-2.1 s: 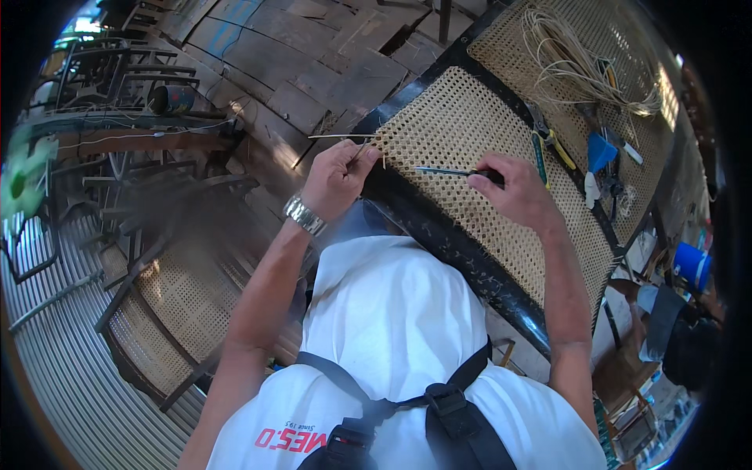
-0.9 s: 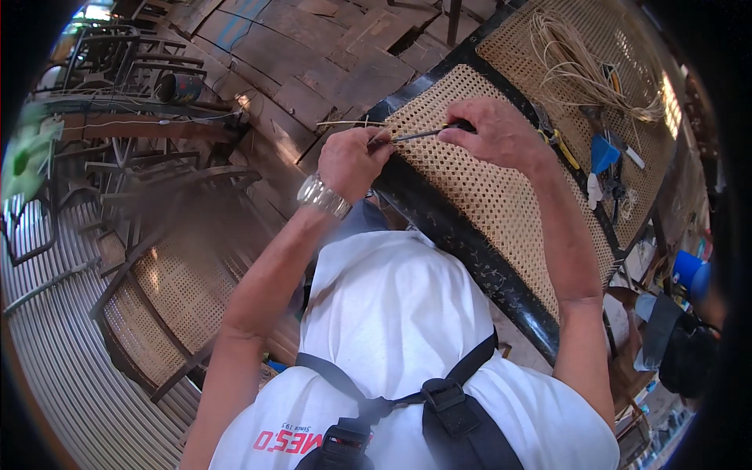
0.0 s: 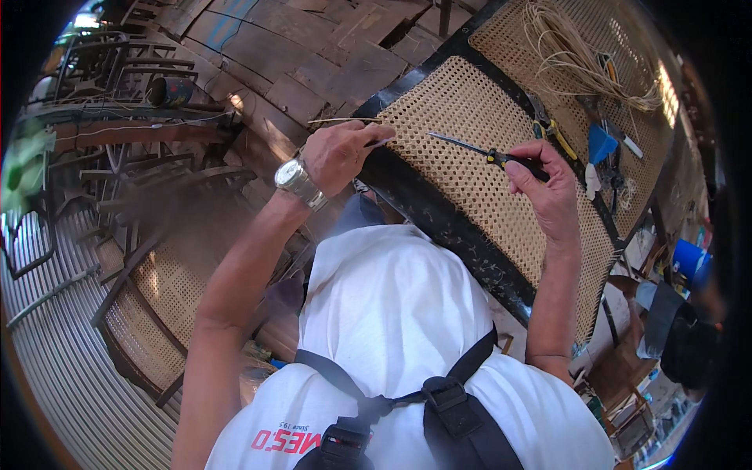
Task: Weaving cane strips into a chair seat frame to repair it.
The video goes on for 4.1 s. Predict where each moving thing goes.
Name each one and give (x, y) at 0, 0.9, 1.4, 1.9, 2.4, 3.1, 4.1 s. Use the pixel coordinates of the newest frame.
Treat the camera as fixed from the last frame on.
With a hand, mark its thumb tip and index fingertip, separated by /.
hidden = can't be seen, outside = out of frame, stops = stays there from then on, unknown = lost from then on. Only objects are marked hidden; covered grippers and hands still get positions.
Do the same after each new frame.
black and yellow screwdriver: (488, 154) (482, 158) (483, 161) (493, 164) (491, 165) (439, 137) (574, 151)
small metal knife: (377, 143) (383, 145) (393, 152) (381, 142) (386, 144) (364, 133) hidden
left hand: (367, 143)/(389, 132) (372, 136)/(391, 133) (374, 140)/(386, 133) (369, 134)/(385, 131) (381, 141)/(389, 131) (381, 140)/(383, 131) (392, 144)/(389, 138)
right hand: (510, 165)/(512, 158) (503, 167)/(506, 162) (503, 171)/(510, 163) (510, 161)/(520, 151) (509, 161)/(518, 148) (454, 135)/(470, 126) (640, 187)/(668, 170)

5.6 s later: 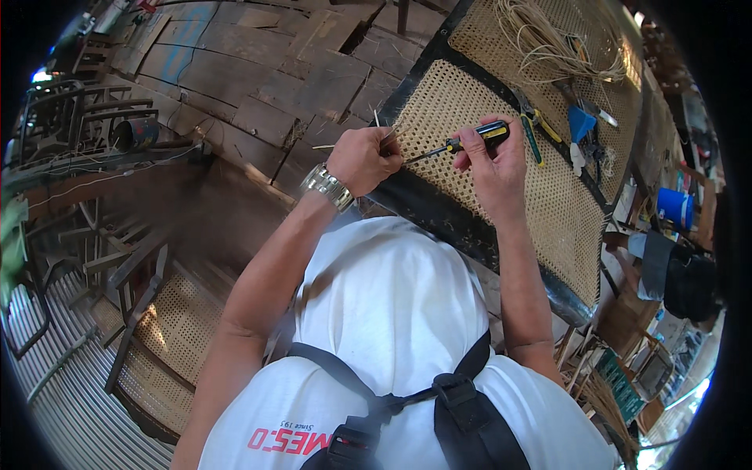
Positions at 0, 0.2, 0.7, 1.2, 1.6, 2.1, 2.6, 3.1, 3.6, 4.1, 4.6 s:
black and yellow screwdriver: (455, 145) (458, 144) (454, 142) (455, 138) (451, 138) (393, 165) (539, 112) hidden hidden hidden hidden
small metal knife: (384, 139) (387, 141) (359, 165) (340, 167) (303, 195) (307, 202) (313, 206) (392, 202) hidden hidden hidden
left hand: (394, 162)/(391, 157) (395, 161)/(392, 157) (379, 172)/(388, 165) (373, 162)/(369, 157) (322, 193)/(333, 192) (336, 197)/(337, 199) (345, 209)/(343, 210) (413, 227)/(411, 223) (422, 203)/(421, 199) (427, 193)/(416, 189) (440, 208)/(431, 202)
right hand: (466, 128)/(480, 126) (473, 123)/(483, 126) (465, 120)/(481, 121) (468, 114)/(476, 120) (460, 117)/(473, 116) (388, 179)/(394, 157) (542, 124)/(549, 128) (568, 155)/(576, 156) (562, 168)/(573, 172) (569, 165)/(580, 164) (554, 193)/(563, 197)

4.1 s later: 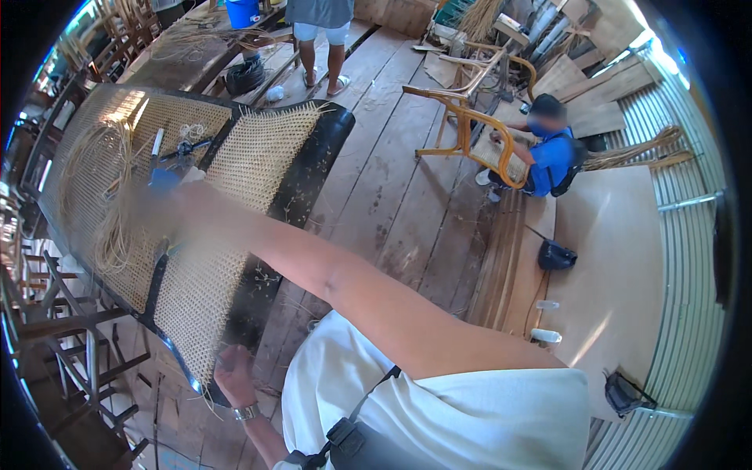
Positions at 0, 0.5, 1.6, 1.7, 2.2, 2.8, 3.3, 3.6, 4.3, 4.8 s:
small metal knife: hidden hidden (301, 264) (300, 258) (339, 238) (378, 265) hidden hidden hidden hidden
thin cane strip: hidden hidden (409, 257) (427, 253) (420, 233) (398, 265) hidden hidden hidden hidden
left hand: (236, 345)/(239, 349) (240, 338)/(242, 341) (306, 244)/(311, 253) (309, 241)/(314, 249) (344, 223)/(346, 226) (385, 258)/(384, 261) (482, 259)/(480, 262) (483, 244)/(481, 249) (500, 267)/(499, 271) (503, 236)/(501, 240)
right hand: (185, 208)/(181, 195) (203, 231)/(207, 213) (483, 261)/(482, 262) (493, 251)/(491, 250) (511, 213)/(512, 214) (512, 172)/(511, 169) (518, 173)/(517, 174) (505, 177)/(504, 177) (515, 186)/(514, 187) (514, 183)/(513, 184)

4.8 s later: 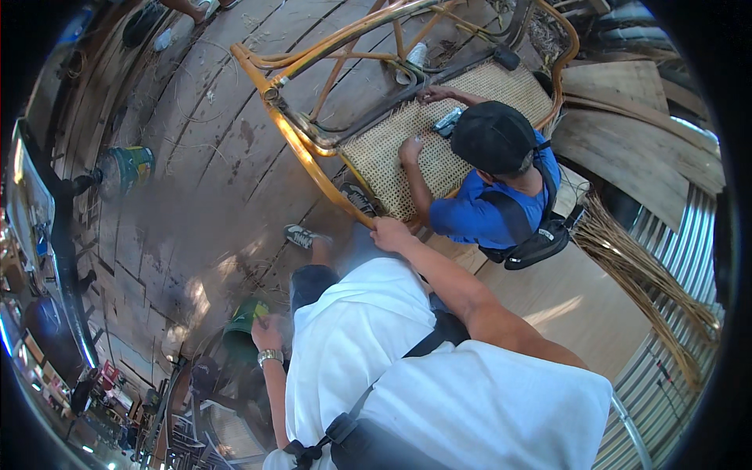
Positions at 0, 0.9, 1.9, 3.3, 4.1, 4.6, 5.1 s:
small metal knife: hidden (199, 354) (156, 363) (121, 357) (82, 342) hidden hidden
thin cane strip: hidden (227, 294) (144, 330) (118, 343) (143, 329) (89, 340) (89, 338)
left hand: (275, 315)/(271, 318) (201, 342)/(203, 344) (146, 348)/(151, 347) (117, 352)/(120, 348) (82, 345)/(83, 341) (87, 345)/(90, 343) (88, 347)/(90, 346)
right hand: (372, 234)/(378, 231) (249, 249)/(256, 238) (128, 254)/(129, 245) (120, 338)/(122, 337) (134, 312)/(135, 311) (87, 339)/(88, 336) (87, 337)/(89, 334)

